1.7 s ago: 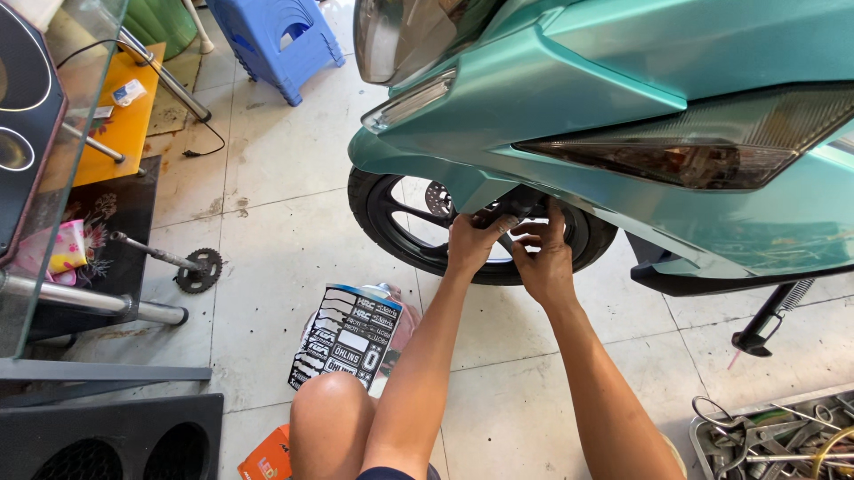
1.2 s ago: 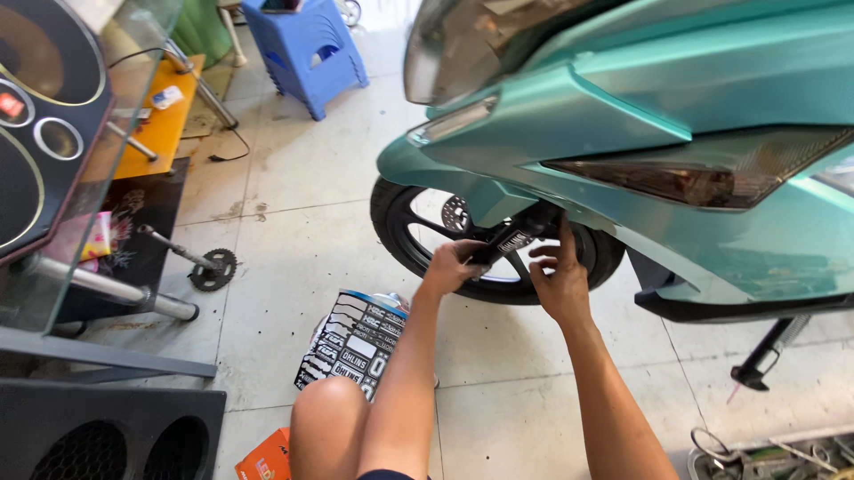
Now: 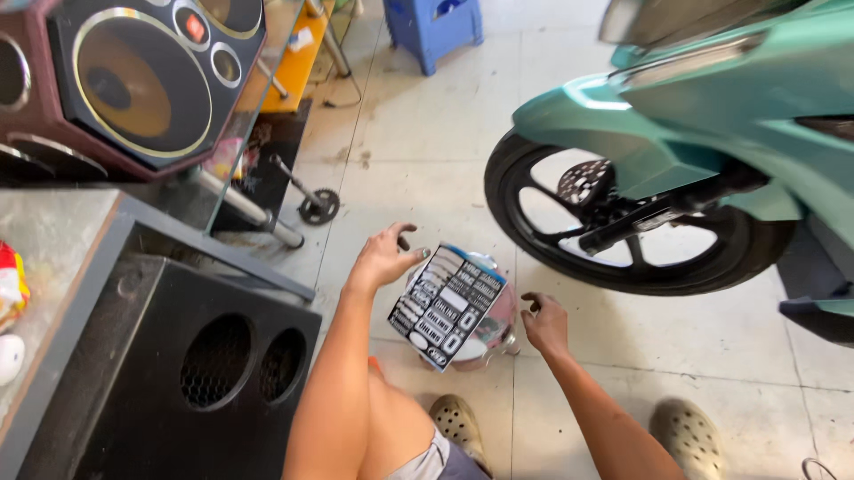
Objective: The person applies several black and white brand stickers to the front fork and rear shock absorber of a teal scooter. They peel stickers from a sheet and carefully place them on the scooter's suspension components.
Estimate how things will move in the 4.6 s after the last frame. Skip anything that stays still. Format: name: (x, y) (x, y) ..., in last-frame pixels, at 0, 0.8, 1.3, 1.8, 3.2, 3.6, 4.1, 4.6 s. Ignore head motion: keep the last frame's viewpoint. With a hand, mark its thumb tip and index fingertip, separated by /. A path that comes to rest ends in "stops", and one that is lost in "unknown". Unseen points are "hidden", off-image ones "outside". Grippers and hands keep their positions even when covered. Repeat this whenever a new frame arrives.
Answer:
black and white sticker sheet: (446, 305) (453, 317) (459, 268) (462, 256) (486, 279) (489, 289) (489, 291) (450, 279)
left hand: (424, 254)/(412, 230) (441, 301)/(428, 294) (436, 273)/(424, 262) (451, 277)/(437, 259) (462, 269)/(459, 278) (467, 273)/(467, 284) (474, 278)/(467, 271) (445, 261)/(439, 249)
right hand: (527, 310)/(526, 295) (458, 318)/(461, 305) (458, 279)/(457, 260) (467, 278)/(474, 255) (492, 286)/(459, 270) (492, 287)/(456, 268) (485, 290)/(472, 277) (495, 260)/(498, 229)

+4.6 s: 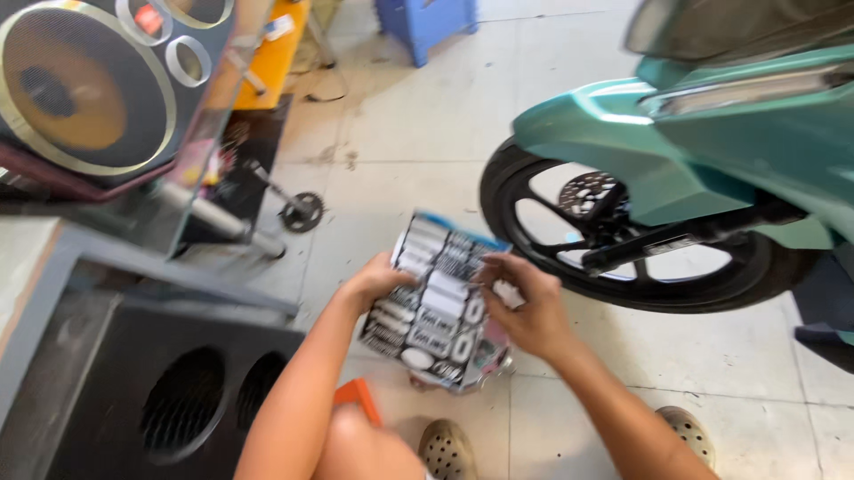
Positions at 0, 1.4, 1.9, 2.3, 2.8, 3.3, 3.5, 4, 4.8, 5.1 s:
black and white Öhlins sticker: hidden hidden outside outside (672, 124) (639, 193) (662, 179) (657, 191) (658, 203) (658, 211)
left hand: (427, 283)/(420, 267) (64, 399)/(131, 388) outside outside (669, 108)/(662, 117) (630, 178)/(629, 185) (650, 171)/(650, 170) (647, 182)/(647, 183) (649, 194)/(645, 196) (647, 202)/(642, 202)

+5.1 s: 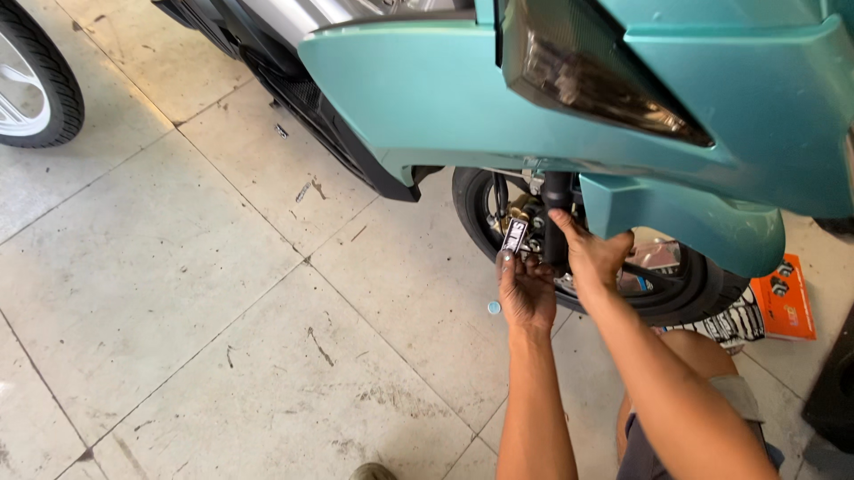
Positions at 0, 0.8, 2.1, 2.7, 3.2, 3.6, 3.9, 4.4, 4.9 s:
black and white Öhlins sticker: (514, 236) (548, 228) (548, 225) (551, 224) stops
left hand: (512, 250)/(506, 256) (544, 244)/(541, 248) (547, 243)/(546, 244) (549, 243)/(549, 243) stops
right hand: (561, 224)/(578, 242) (550, 227)/(559, 222) (547, 220)/(557, 215) (543, 212)/(556, 212) (546, 211)/(558, 215) (548, 207)/(562, 217) (552, 206)/(569, 217) (548, 212)/(561, 216) (543, 216)/(559, 218)

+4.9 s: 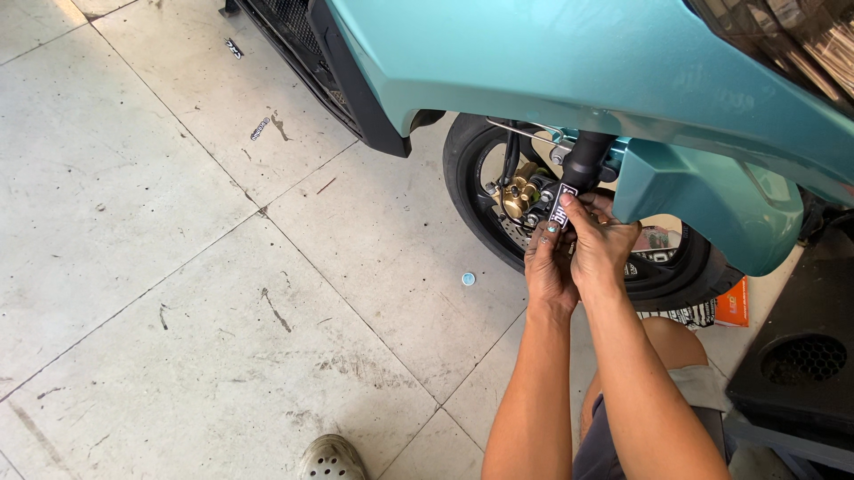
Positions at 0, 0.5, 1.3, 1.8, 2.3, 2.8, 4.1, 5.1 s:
left hand: (558, 224)/(557, 226) (559, 223)/(559, 225) (559, 222)/(558, 224) (561, 221)/(559, 223) (548, 222)/(549, 222) (543, 212)/(546, 214) (550, 221)/(531, 221) (555, 212)/(531, 221)
right hand: (556, 192)/(572, 196) (560, 189)/(575, 194) (556, 182)/(586, 178) (563, 186)/(593, 179) (564, 187)/(597, 176) (570, 221)/(580, 214) (550, 223)/(562, 220) (561, 218)/(571, 217)

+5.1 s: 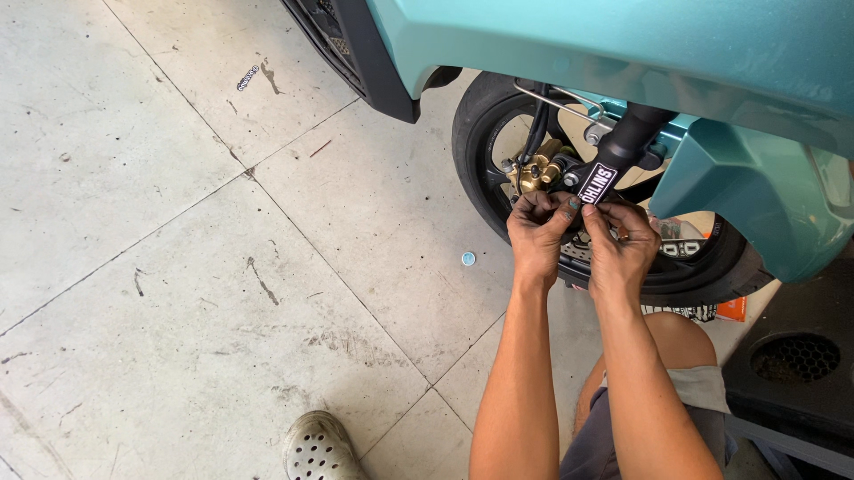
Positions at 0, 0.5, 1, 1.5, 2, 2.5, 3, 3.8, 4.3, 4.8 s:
left hand: (581, 198)/(553, 206) (580, 196)/(551, 206) (577, 199)/(549, 207) (576, 198)/(549, 207) (553, 215)/(541, 222) (537, 205)/(529, 215) (545, 199)/(538, 211) (567, 207)/(563, 190) stops
right hand: (586, 204)/(597, 205) (583, 203)/(594, 204) (594, 203)/(619, 196) (586, 180)/(611, 180) (594, 171)/(619, 173) (578, 171)/(605, 177) (575, 177)/(607, 182) (595, 168)/(612, 187) (571, 180)/(608, 184) (597, 175)/(607, 201)

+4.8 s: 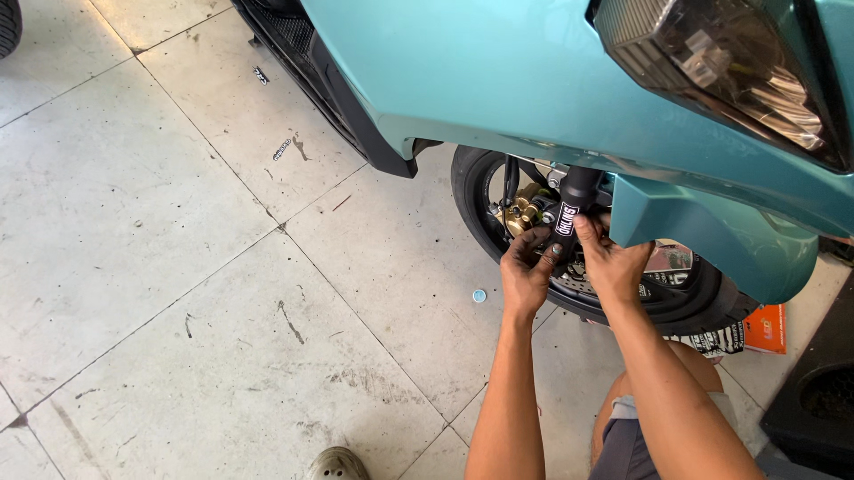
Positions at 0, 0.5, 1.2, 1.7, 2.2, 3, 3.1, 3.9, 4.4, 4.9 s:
left hand: (560, 244)/(548, 232) (558, 243)/(547, 231) (553, 244)/(543, 231) (528, 228)/(520, 254) (525, 364)/(516, 344) outside outside unknown
right hand: (578, 213)/(592, 237) (573, 214)/(584, 220) (556, 219)/(584, 209) unknown

